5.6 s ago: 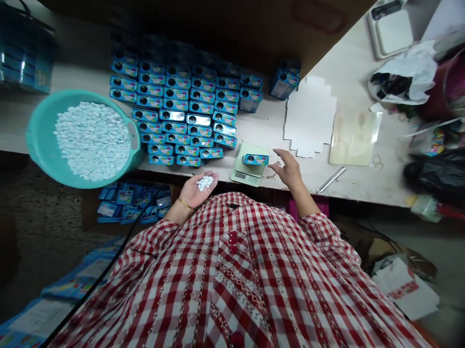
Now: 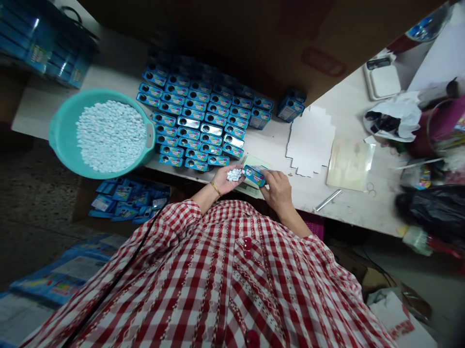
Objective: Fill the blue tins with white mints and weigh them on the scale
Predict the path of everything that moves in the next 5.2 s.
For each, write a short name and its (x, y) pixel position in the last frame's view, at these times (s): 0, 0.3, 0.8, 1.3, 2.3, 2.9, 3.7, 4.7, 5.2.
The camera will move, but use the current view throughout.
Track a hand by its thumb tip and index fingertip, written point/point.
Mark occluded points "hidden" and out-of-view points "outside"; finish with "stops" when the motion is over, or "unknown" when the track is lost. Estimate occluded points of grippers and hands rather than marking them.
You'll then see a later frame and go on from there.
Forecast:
blue tin: (254, 176) (261, 175) (256, 131) stops
blue tin: (290, 108) (290, 108) (290, 108) (290, 108) (290, 109) (264, 162) (259, 172) (254, 169) (255, 169)
handful of white mints: (235, 174) (233, 175) (213, 180) (210, 179) (205, 180) (218, 179) (214, 185) (237, 171) (243, 168)
left hand: (235, 167)/(243, 163) (233, 167)/(239, 165) (213, 171)/(218, 170) (209, 170)/(214, 169) (205, 173)/(209, 169) (218, 173)/(222, 170) (214, 177)/(219, 174) (240, 161)/(245, 161) (246, 159)/(248, 160)
right hand: (262, 184)/(258, 172) (264, 181)/(264, 170) (270, 181)/(281, 163) (261, 183)/(272, 162) (281, 116)/(282, 110) (266, 166)/(265, 165) (272, 174)/(274, 166) (253, 177)/(244, 170) (262, 174)/(255, 164)

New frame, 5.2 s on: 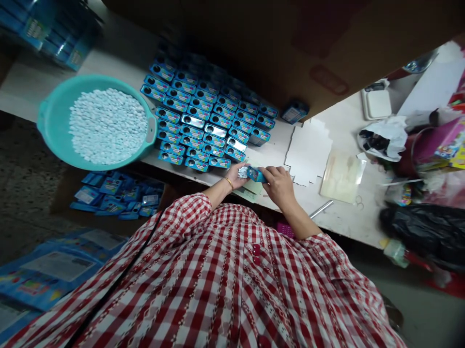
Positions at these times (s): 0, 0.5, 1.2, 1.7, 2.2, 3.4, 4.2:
blue tin: (256, 174) (268, 173) (260, 175) (256, 179) (255, 178) (249, 178) (254, 178)
left hand: (247, 163)/(249, 165) (244, 164)/(248, 163) (92, 136)/(113, 134) (180, 144)/(184, 144) (201, 149)/(204, 151) (236, 163)/(245, 164) (235, 165)/(242, 165)
right hand: (262, 179)/(257, 169) (267, 180)/(271, 171) (257, 181)/(264, 174) (258, 188)/(268, 173) (281, 183)/(287, 174) (255, 185)/(252, 172) (262, 186)/(261, 175)

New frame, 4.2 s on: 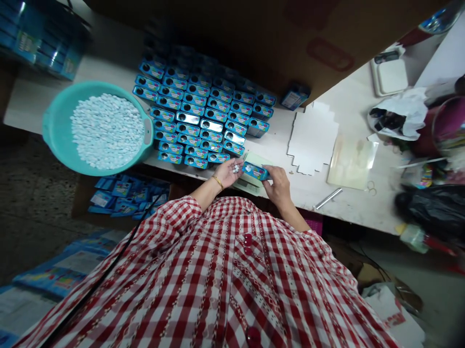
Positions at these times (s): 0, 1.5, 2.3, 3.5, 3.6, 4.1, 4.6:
left hand: (235, 159)/(242, 159) (221, 171)/(224, 160) (252, 171)/(257, 167) (219, 162)/(220, 160) (221, 164)/(223, 162) (238, 156)/(244, 160) (243, 159)/(248, 162)
right hand: (263, 179)/(261, 167) (255, 183)/(264, 163) (269, 182)/(269, 172) (257, 180)/(264, 164) (257, 178)/(262, 165) (260, 176)/(257, 164) (263, 181)/(260, 168)

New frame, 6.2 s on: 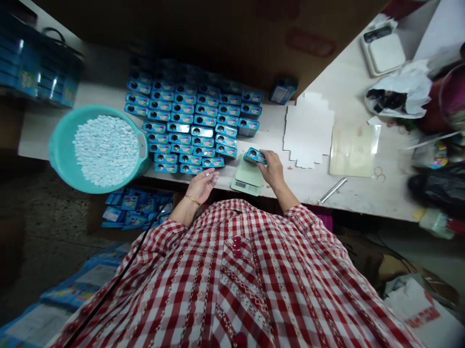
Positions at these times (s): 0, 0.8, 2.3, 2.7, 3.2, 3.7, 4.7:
blue tin: (256, 157) (247, 135) stops
blue tin: (283, 91) (281, 93) (254, 170) stops
left hand: (215, 175)/(213, 169) (209, 178)/(208, 172) (225, 181)/(225, 179) (249, 174)/(254, 175) (250, 174)/(258, 169) (136, 153)/(126, 151) (90, 151)/(104, 153)
right hand: (257, 161)/(257, 149) (284, 96)/(286, 84) (269, 193)/(266, 191) (267, 197)/(264, 194) (265, 193)/(263, 190) (253, 194)/(251, 192) (244, 200)/(241, 197)

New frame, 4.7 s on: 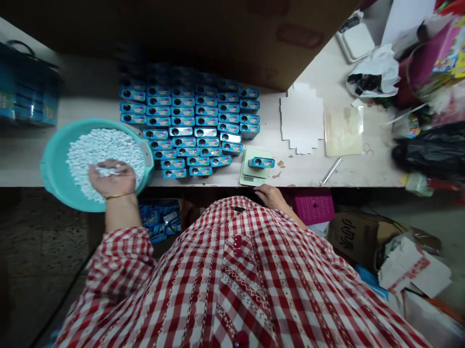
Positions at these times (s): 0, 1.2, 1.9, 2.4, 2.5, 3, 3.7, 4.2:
small handful of white mints: (109, 171) (229, 184) (237, 179) (220, 196) (220, 197) (231, 191) (229, 187) (226, 187)
left hand: (96, 167)/(113, 167) (233, 178)/(237, 176) (237, 172)/(242, 169) (224, 188)/(231, 182) (223, 187)/(232, 182) (231, 183)/(235, 181) (229, 180)/(236, 175) (226, 180)/(231, 177)
right hand: (256, 192)/(252, 190) (231, 190)/(229, 191) (255, 164)/(251, 162) (228, 197)/(225, 198) (227, 198)/(224, 199) (240, 187)/(235, 187) (271, 157)/(265, 158) (270, 162)/(264, 161)

